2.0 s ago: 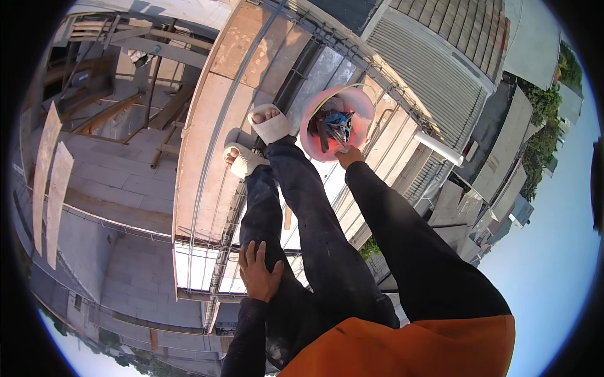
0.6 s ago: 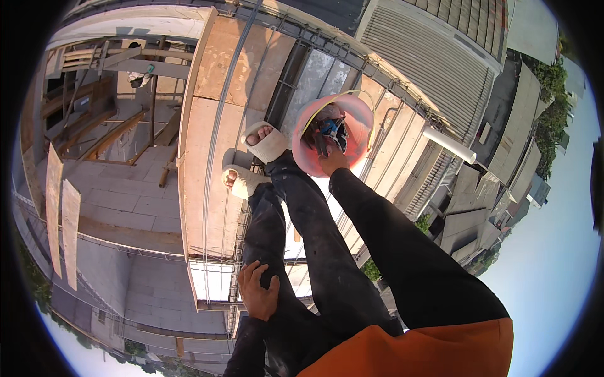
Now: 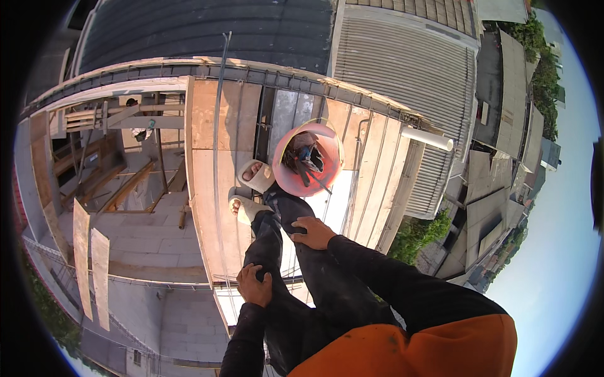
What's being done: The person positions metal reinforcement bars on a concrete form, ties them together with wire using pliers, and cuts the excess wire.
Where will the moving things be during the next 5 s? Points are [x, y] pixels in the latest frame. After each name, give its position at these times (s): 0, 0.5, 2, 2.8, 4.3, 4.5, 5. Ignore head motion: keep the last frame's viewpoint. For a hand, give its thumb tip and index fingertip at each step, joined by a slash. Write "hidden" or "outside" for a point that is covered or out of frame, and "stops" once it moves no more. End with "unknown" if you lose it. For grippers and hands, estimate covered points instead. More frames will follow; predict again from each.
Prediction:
pink plastic bucket: [308, 159] [304, 160] [367, 157] stops
left hand: [269, 276]/[260, 267] [261, 278]/[254, 268] [274, 266]/[267, 259] [260, 222]/[251, 216] [178, 154]/[179, 151] [176, 144]/[177, 141] [171, 103]/[170, 99]
right hand: [293, 239]/[293, 224] [312, 151]/[322, 149] [304, 253]/[297, 229] [297, 195]/[288, 170] [230, 60]/[229, 64] [230, 60]/[229, 64] [238, 70]/[237, 75]

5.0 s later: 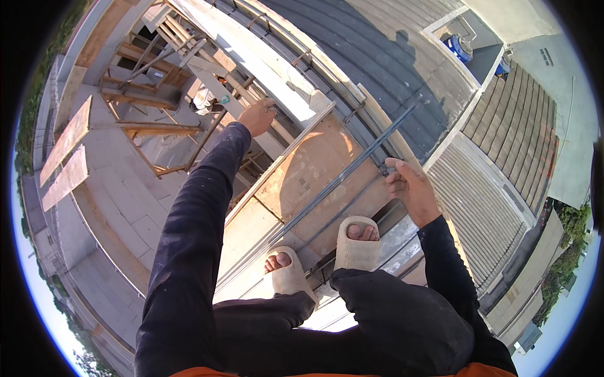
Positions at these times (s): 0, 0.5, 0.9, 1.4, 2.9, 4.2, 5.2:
pink plastic bucket: [410, 317] [410, 317] [410, 317] [399, 328] [437, 318] hidden hidden
left hand: [273, 112]/[274, 104] [302, 102]/[301, 105] [275, 113]/[273, 118] [247, 109]/[251, 112] [247, 122]/[253, 122] [220, 153]/[231, 156] [239, 174]/[236, 166]
right hand: [401, 163]/[389, 164] [427, 230]/[415, 228] [466, 221]/[455, 218] [445, 343]/[432, 349] [414, 367]/outside [416, 264]/[415, 284] [402, 240]/[407, 242]

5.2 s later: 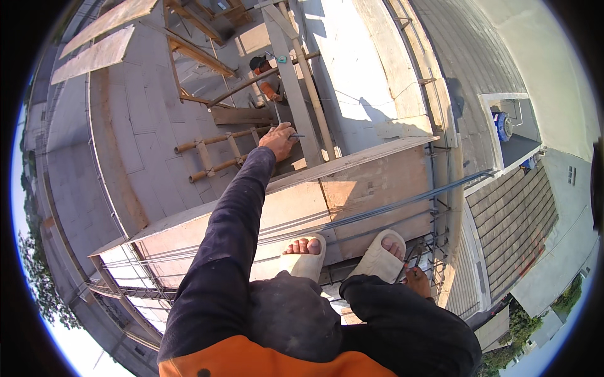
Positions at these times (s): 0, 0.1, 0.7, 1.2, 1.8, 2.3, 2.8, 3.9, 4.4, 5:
hooked steel rebar: [277, 113] [280, 114] [200, 100] [155, 98] [230, 98] [442, 278] [377, 263] [379, 241] [383, 263] [386, 237]
left hand: [294, 141]/[292, 131] [295, 137]/[290, 133] [72, 54]/[95, 66] unknown
right hand: [408, 269]/[409, 273] [408, 269]/[410, 272] [409, 261]/[419, 257] [334, 113]/[300, 144] [197, 341]/[105, 227] [475, 316]/[467, 310] [411, 318]/[408, 315] [387, 311]/[386, 306] [389, 309]/[390, 306] [398, 311]/[395, 309]

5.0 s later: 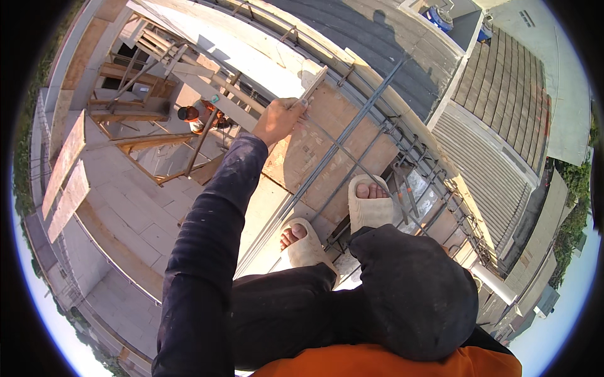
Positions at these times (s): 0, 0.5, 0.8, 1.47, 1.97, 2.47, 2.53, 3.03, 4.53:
hooked steel rebar: [377, 183] [378, 156] [374, 148] [376, 189] stops
hooked steel rebar: hidden hidden hidden hidden [208, 150] [156, 162] [134, 169] [65, 240] [452, 193]
left hand: [304, 105]/[305, 114] [314, 99]/[312, 106] [314, 99]/[311, 104] [195, 187]/[185, 181] [220, 164]/[217, 164] [93, 158]/[107, 159] [58, 177]/[72, 174] unknown
right hand: [440, 243]/[436, 242] [448, 218]/[442, 223] [448, 208]/[444, 215] [421, 115]/[417, 112] [422, 146]/[419, 141] [400, 128]/[395, 128] [382, 117]/[377, 117] [110, 208]/[96, 176] [477, 229]/[484, 232]

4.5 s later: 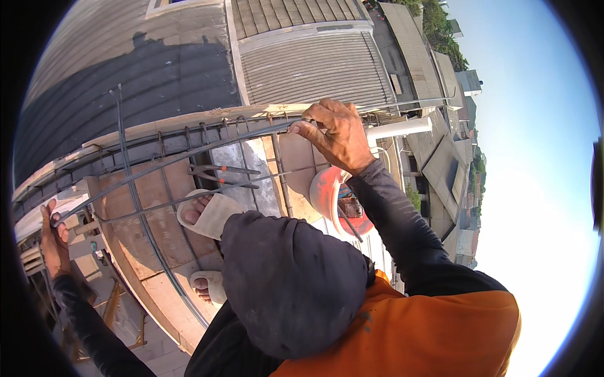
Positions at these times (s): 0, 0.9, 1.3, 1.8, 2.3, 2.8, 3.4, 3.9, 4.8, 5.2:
hooked steel rebar: [236, 140] [225, 181] [199, 199] [202, 203] [231, 189] [194, 197] [192, 195] [196, 200] stops
left hand: [44, 210]/[52, 200] [53, 213]/[65, 204] [89, 215]/[105, 215] [97, 221]/[105, 225] [90, 228]/[96, 228] [100, 236]/[101, 224] [98, 231]/[97, 220] [146, 268]/[145, 260] [167, 258]/[176, 258] [153, 272]/[152, 268]
right hand: [296, 135]/[310, 125] [294, 164]/[301, 160] [293, 176]/[298, 168] [294, 176]/[298, 170] [291, 175]/[296, 169] [277, 173]/[276, 161] [269, 177]/[266, 168] [207, 188]/[199, 177] [132, 132]/[129, 143] [131, 135]/[129, 150]

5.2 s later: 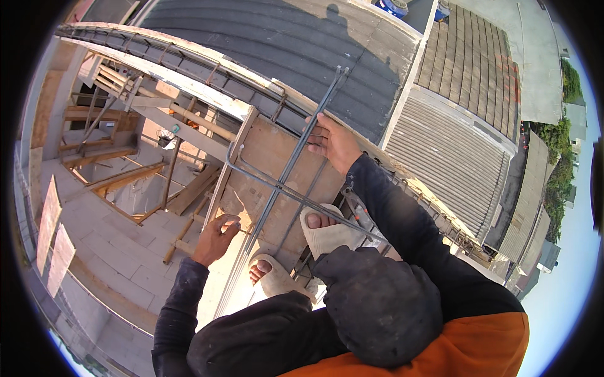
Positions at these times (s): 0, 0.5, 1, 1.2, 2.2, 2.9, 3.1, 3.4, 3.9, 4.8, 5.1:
pliers with orange bands: [360, 209] [360, 209] [360, 209] [360, 209] [356, 202] [243, 203] [211, 200] [200, 162] [204, 150] [197, 146] [224, 181]
thin tie wire: [240, 229] [238, 228] [246, 229] [241, 232] [190, 154] [169, 131] [169, 134] [182, 133] [184, 132] [177, 130] [122, 194]
left hand: [237, 227]/[235, 220] [232, 231]/[228, 235] [251, 220]/[237, 221] [238, 224]/[223, 230] [184, 151]/[186, 157] [169, 135]/[167, 135] [167, 135]/[165, 135] [175, 140]/[173, 139] [175, 140]/[174, 140] [169, 143]/[167, 144] [121, 197]/[122, 193]
right hand: [319, 115]/[305, 123] [397, 181]/[396, 179] [405, 200]/[405, 199] [368, 175]/[371, 179] [351, 214]/[361, 196] [237, 201]/[228, 208] [206, 202]/[202, 203] [187, 169]/[193, 160] [197, 151]/[199, 148] [191, 140]/[190, 147] [221, 188]/[218, 188]

